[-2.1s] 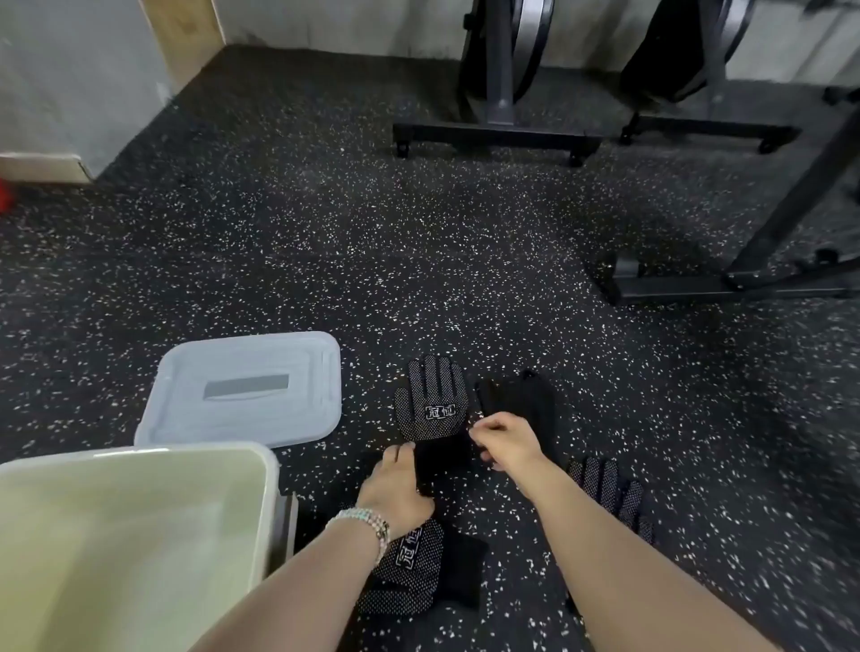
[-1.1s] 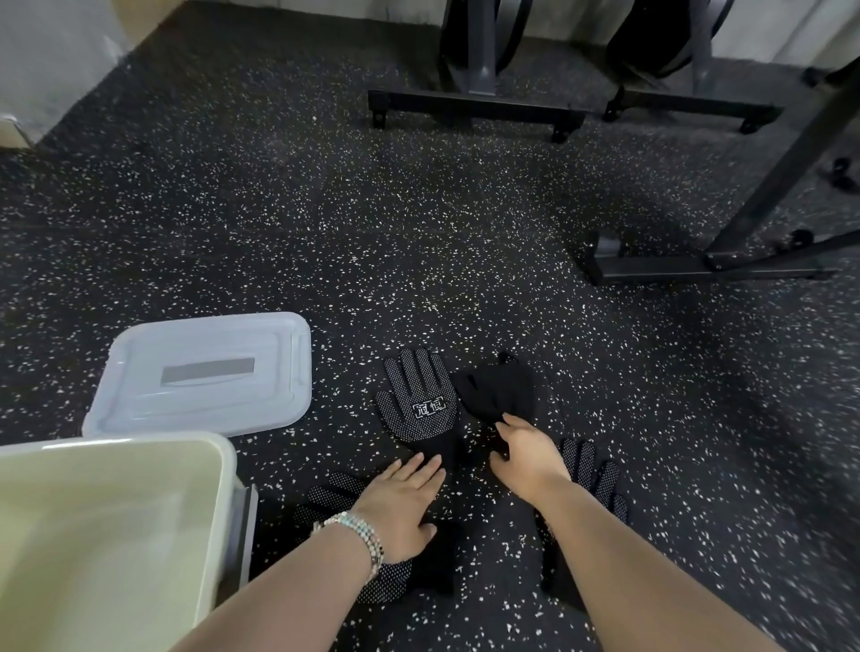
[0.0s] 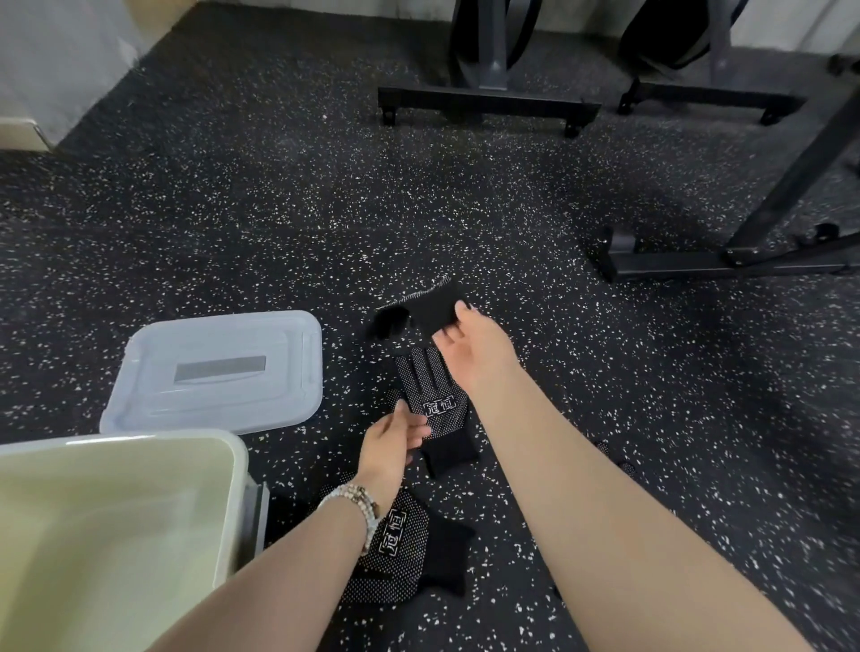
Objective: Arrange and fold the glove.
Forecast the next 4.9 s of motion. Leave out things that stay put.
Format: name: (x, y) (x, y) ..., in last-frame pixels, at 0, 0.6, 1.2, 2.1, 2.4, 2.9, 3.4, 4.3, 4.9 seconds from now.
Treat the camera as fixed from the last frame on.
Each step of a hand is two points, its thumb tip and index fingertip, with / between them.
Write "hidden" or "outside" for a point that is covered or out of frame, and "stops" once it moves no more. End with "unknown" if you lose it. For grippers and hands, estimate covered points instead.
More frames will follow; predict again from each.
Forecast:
black dotted work glove: (438, 403) (440, 391) (439, 381) (504, 386) (501, 385) (502, 385) (500, 389) (506, 400) (506, 400)
black dotted work glove: (419, 309) (387, 391) (386, 386) (414, 384) (417, 384) (418, 383) (420, 401) stops
black dotted work glove: (602, 486) (602, 486) (602, 486) (602, 486) (602, 486) (602, 486) (602, 486) (602, 486) (598, 517)
left hand: (401, 403)/(426, 419) (373, 438)/(362, 428) (401, 427)/(381, 385) (440, 434)/(412, 388) (443, 431)/(415, 387) (443, 428)/(411, 383) (434, 484)/(413, 422) (406, 647)/(397, 547) outside/(421, 557)
right hand: (446, 311)/(443, 303) (459, 449)/(441, 422) (436, 414)/(445, 376) (509, 404)/(522, 372) (505, 401)/(518, 369) (509, 402)/(520, 367) (506, 428)/(511, 382) outside/(477, 606) (539, 567)/(552, 520)

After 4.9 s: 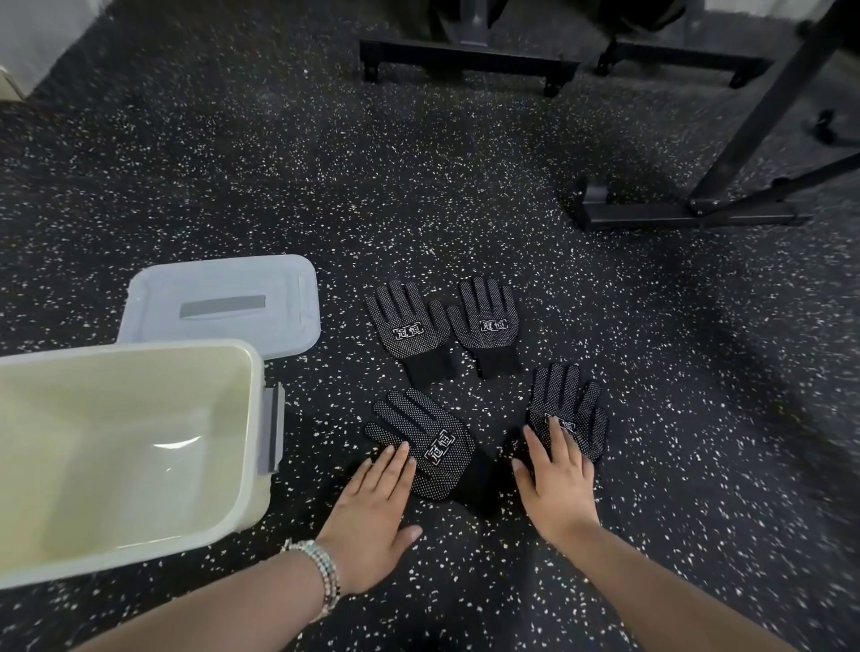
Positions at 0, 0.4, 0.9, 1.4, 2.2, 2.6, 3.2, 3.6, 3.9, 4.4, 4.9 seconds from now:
black dotted work glove: (433, 448) (433, 448) (433, 448) (471, 436) (511, 428) (525, 425) (525, 425) (517, 420) (522, 416) (533, 412) (535, 413)
black dotted work glove: (567, 417) (556, 409) (407, 433) (404, 456) (434, 461) (432, 464) (437, 468) (439, 463) (441, 452) stops
left hand: (422, 528)/(417, 450) (438, 518)/(427, 455) (418, 443)/(403, 454) (400, 472)/(400, 462) (434, 493)/(399, 458) (415, 468)/(387, 452) (412, 480)/(412, 430) (439, 496)/(447, 432) (449, 502)/(459, 437) (452, 509)/(458, 443) (453, 518)/(460, 452)
right hand: (518, 458)/(528, 424) (517, 442)/(529, 412) (418, 495)/(396, 465) (492, 475)/(495, 446) (515, 460)/(523, 417) (445, 423)/(443, 380) (390, 410)/(400, 374) (501, 453)/(509, 416) (524, 447)/(522, 407) (513, 445)/(512, 408) (498, 434)/(517, 391)

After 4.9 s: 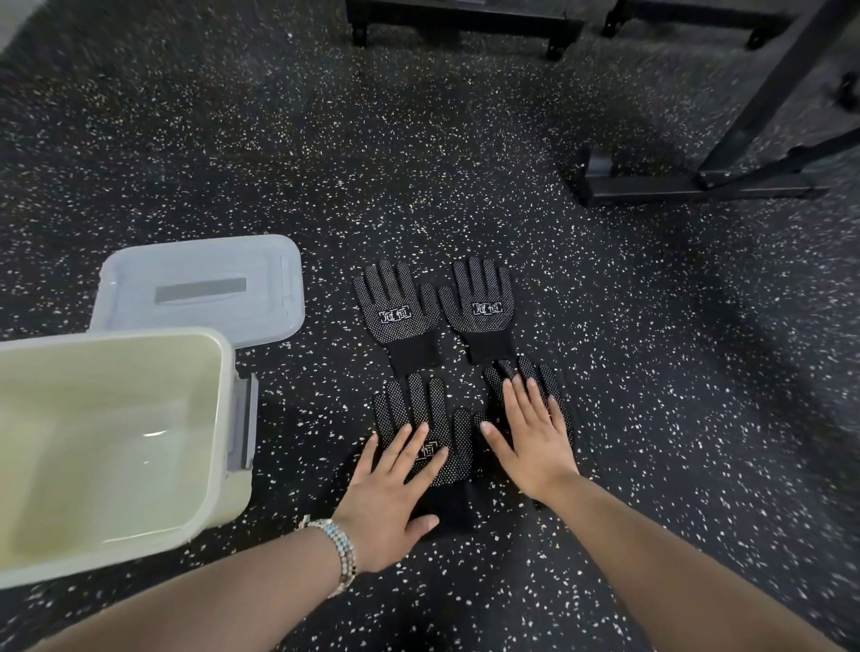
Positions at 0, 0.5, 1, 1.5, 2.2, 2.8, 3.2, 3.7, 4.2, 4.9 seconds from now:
black dotted work glove: (527, 403) (531, 415) stops
black dotted work glove: (427, 446) (423, 445) (421, 450) (420, 452) (426, 492) (432, 470) (431, 482) (430, 494) (430, 496) (424, 489)
left hand: (441, 510)/(450, 442) (439, 542)/(454, 470) (425, 560)/(434, 479) (417, 532)/(427, 468) (423, 431)/(403, 458) (425, 409)/(429, 407) (413, 456)/(419, 457) (407, 523)/(408, 515) (401, 457)/(395, 453) (413, 488)/(408, 476)
right hand: (490, 423)/(511, 378) (484, 461)/(493, 413) (459, 527)/(448, 484) (441, 504)/(434, 503) (440, 454)/(433, 466) (450, 419)/(450, 414) (456, 463)/(451, 460) (450, 531)/(445, 521) (455, 458)/(460, 458) (444, 466)/(445, 453)

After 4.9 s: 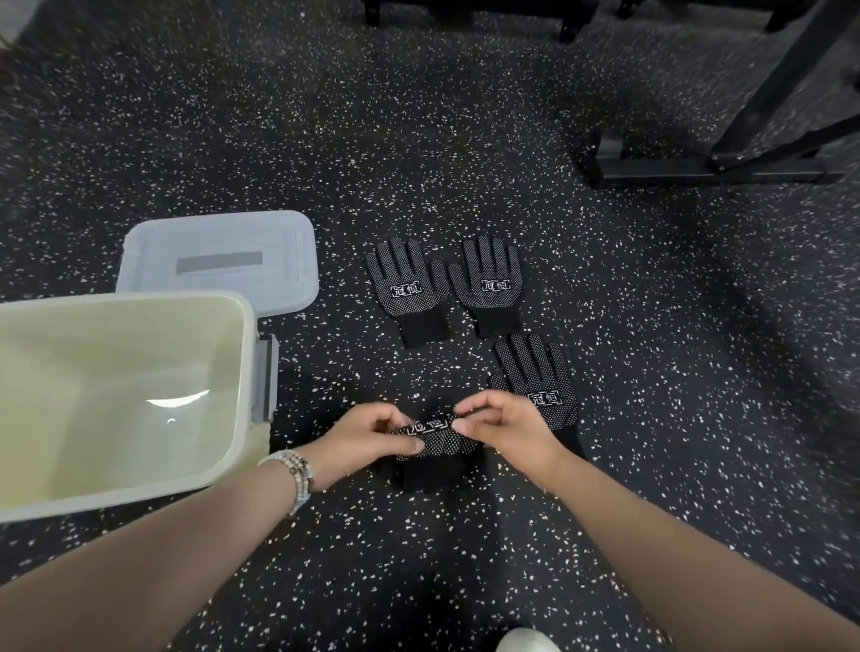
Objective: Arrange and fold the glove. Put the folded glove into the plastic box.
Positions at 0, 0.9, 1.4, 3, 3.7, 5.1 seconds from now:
black dotted work glove: (434, 448) (249, 391) (112, 383) (139, 420) (143, 420) (181, 418)
cream plastic box: (116, 399) (116, 399) (119, 401) (199, 406) (183, 409) (178, 390)
left hand: (423, 446)/(418, 436) (235, 350)/(278, 343) (93, 334)/(150, 348) (99, 382)/(92, 408) (154, 393)/(162, 394) (455, 342)/(480, 326)
right hand: (453, 427)/(454, 415) (324, 303)/(312, 330) (220, 406)/(244, 385) (297, 403)/(298, 383) (303, 394)/(318, 387) (535, 395)/(533, 398)

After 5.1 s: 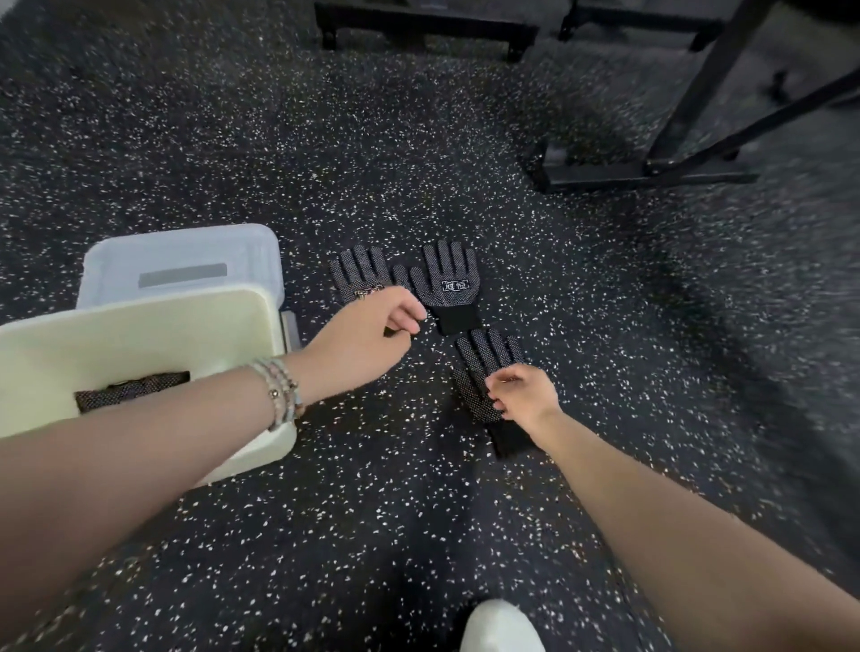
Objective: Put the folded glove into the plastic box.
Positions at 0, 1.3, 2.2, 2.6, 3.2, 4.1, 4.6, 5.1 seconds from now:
black dotted work glove: (489, 383) (491, 381) (445, 391) (426, 447) (435, 426) (422, 425) (422, 421) (430, 411)
left hand: (404, 331)/(427, 316) (430, 436)/(443, 422) (428, 372)/(423, 379) (424, 373)/(413, 367) (396, 403)/(418, 400) (384, 436)/(394, 418) (392, 399)/(373, 377) (412, 405)/(401, 392)
right hand: (489, 381)/(488, 384) (503, 417)/(512, 417) (453, 388)/(459, 404) (449, 388)/(470, 405) (453, 406)/(448, 408) (450, 435)/(439, 436) (445, 405)/(448, 400) (448, 395)/(455, 390)

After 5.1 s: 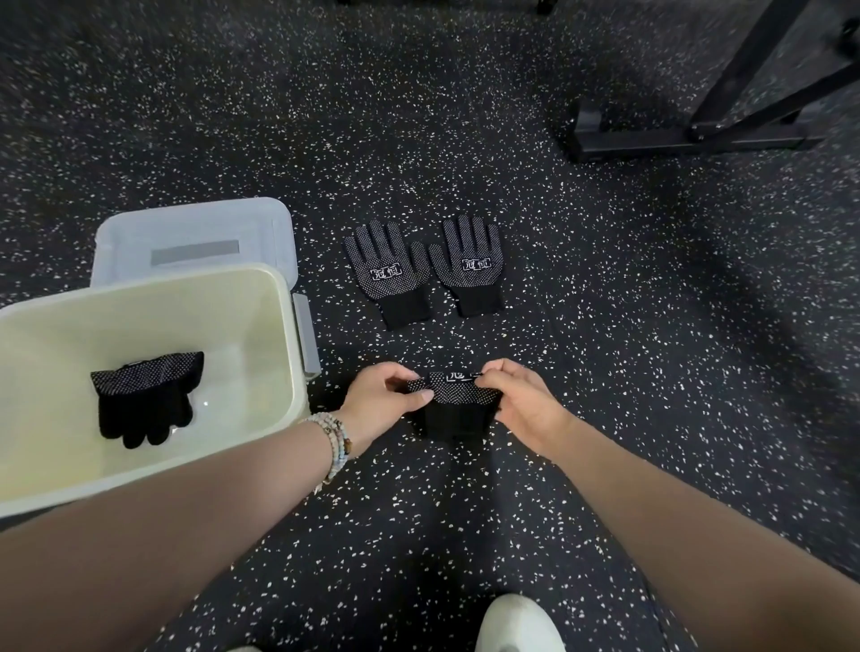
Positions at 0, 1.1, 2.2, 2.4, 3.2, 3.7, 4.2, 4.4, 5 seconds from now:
black dotted work glove: (454, 403) (301, 319) (170, 389) (179, 392) (179, 387) (186, 387) (122, 384) stops
left hand: (433, 394)/(422, 379) (237, 269)/(279, 278) (142, 364)/(136, 377) (145, 375)/(139, 386) (124, 393)/(138, 366) (162, 369)/(174, 365) (199, 314)/(215, 302) (210, 304)/(225, 285) (361, 265)/(379, 248)
right hand: (472, 383)/(480, 379) (341, 281)/(320, 284) (351, 318)/(344, 316) (340, 321)/(341, 318) (351, 333)/(351, 327) (341, 357)/(337, 352) (285, 408)/(281, 383) (255, 414)/(260, 382) (376, 334)/(372, 318)

